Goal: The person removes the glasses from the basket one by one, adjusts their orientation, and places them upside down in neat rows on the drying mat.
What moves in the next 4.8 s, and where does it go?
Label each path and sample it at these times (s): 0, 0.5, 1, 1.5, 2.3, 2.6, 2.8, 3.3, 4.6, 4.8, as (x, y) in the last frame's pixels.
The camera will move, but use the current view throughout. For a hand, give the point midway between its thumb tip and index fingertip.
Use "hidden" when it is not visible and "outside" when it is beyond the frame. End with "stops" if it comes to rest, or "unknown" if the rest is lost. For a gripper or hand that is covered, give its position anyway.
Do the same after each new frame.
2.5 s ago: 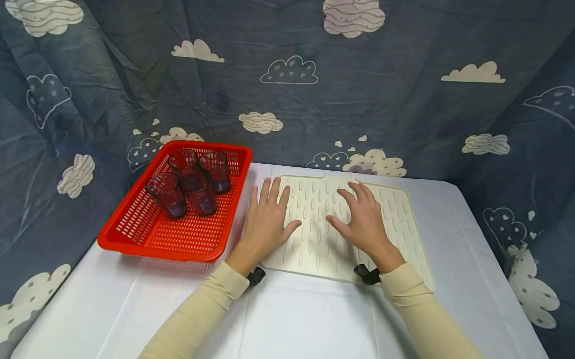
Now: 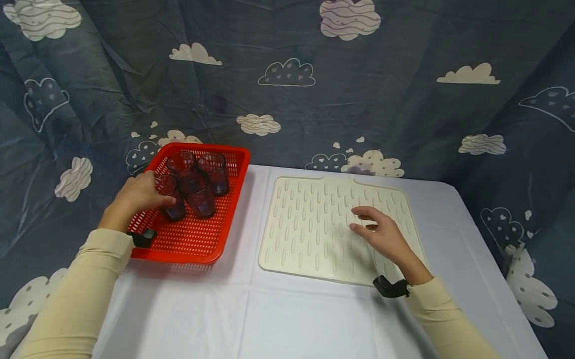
smoky blue drinking glass: (168, 197) (169, 198) (168, 199) (164, 197) (142, 164) (173, 157) (202, 160) (254, 175) (323, 213) (323, 216)
left hand: (176, 189) (178, 190) (176, 193) (173, 188) (143, 155) (170, 147) (197, 152) (245, 168) (309, 203) (310, 206)

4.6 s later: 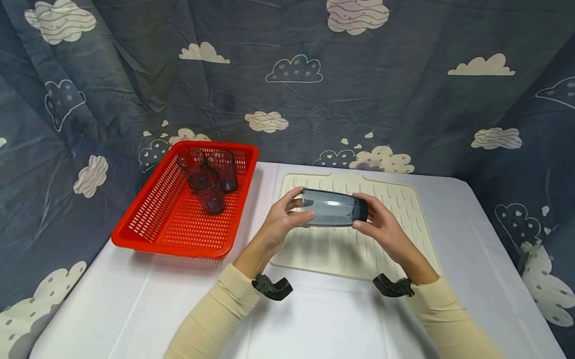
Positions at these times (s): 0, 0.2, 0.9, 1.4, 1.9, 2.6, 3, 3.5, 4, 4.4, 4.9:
smoky blue drinking glass: (332, 208) (332, 211) (332, 212) (332, 211) (354, 205) (372, 197) (381, 190) (405, 181) (415, 180) (413, 180) (412, 183)
left hand: (317, 199) (318, 202) (317, 205) (317, 204) (314, 205) (306, 207) (302, 213) (296, 220) (298, 221) (298, 223) (302, 225)
right hand: (359, 208) (357, 210) (357, 210) (358, 210) (378, 205) (396, 196) (407, 186) (429, 174) (435, 168) (431, 165) (426, 164)

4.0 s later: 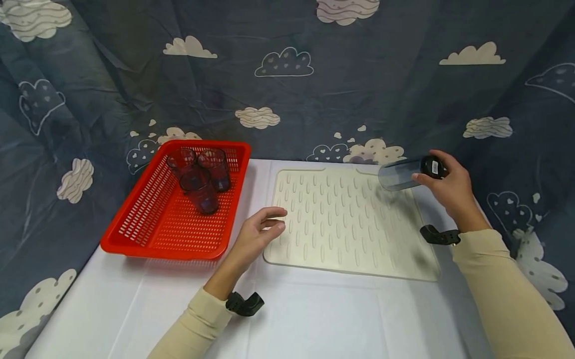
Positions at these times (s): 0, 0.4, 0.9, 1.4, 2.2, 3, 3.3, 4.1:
smoky blue drinking glass: (410, 173) (408, 172) (406, 176) stops
left hand: (294, 218) (293, 220) (297, 223) (298, 226) (300, 229) (297, 228) (295, 228) (254, 219)
right hand: (428, 159) (425, 156) (420, 156) (416, 161) (413, 161) (416, 160) (422, 156) (380, 183)

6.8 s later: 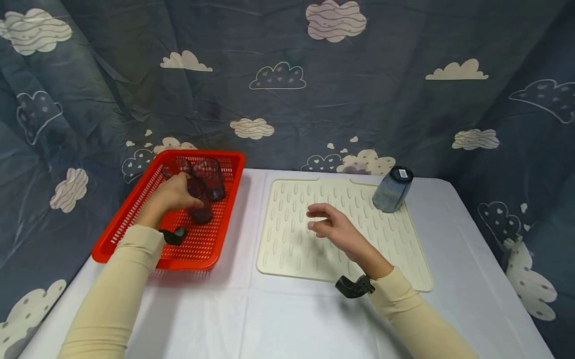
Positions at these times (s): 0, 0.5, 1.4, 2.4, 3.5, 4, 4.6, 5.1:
smoky blue drinking glass: (198, 201) (197, 203) (193, 204) (186, 181) (248, 192) (276, 202) (299, 212) (310, 217)
left hand: (207, 194) (207, 194) (202, 198) (184, 171) (244, 184) (268, 195) (286, 204) (295, 208)
right hand: (316, 216) (323, 219) (334, 219) (356, 227) (353, 214) (346, 211) (339, 212) (332, 219)

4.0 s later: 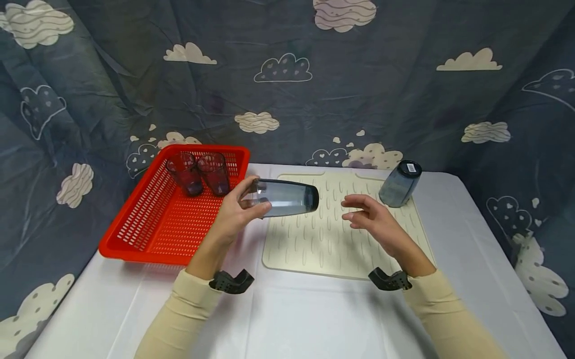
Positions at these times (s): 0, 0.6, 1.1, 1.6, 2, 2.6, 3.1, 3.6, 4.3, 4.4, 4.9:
smoky blue drinking glass: (282, 197) (306, 207) (317, 212) (316, 213) (317, 215) (331, 201) (358, 180) (368, 171) (374, 166) (374, 166) (365, 167)
left hand: (274, 190) (293, 199) (302, 203) (303, 205) (303, 206) (299, 205) (291, 210) (285, 214) (283, 215) stops
right hand: (353, 206) (346, 207) (340, 214) (340, 214) (341, 216) (356, 202) (384, 181) (394, 168) (393, 155) (392, 153) (378, 156)

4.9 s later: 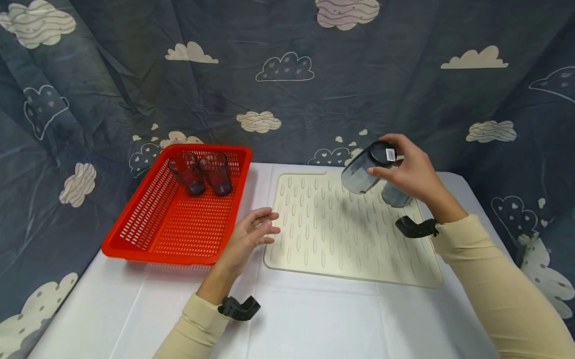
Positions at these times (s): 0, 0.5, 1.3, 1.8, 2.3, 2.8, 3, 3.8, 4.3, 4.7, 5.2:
smoky blue drinking glass: (367, 167) (361, 169) (359, 179) stops
right hand: (382, 156) (371, 156) (369, 162) (367, 166) (365, 167) (365, 167) (365, 167) (372, 167) (370, 189) (357, 209) (348, 214)

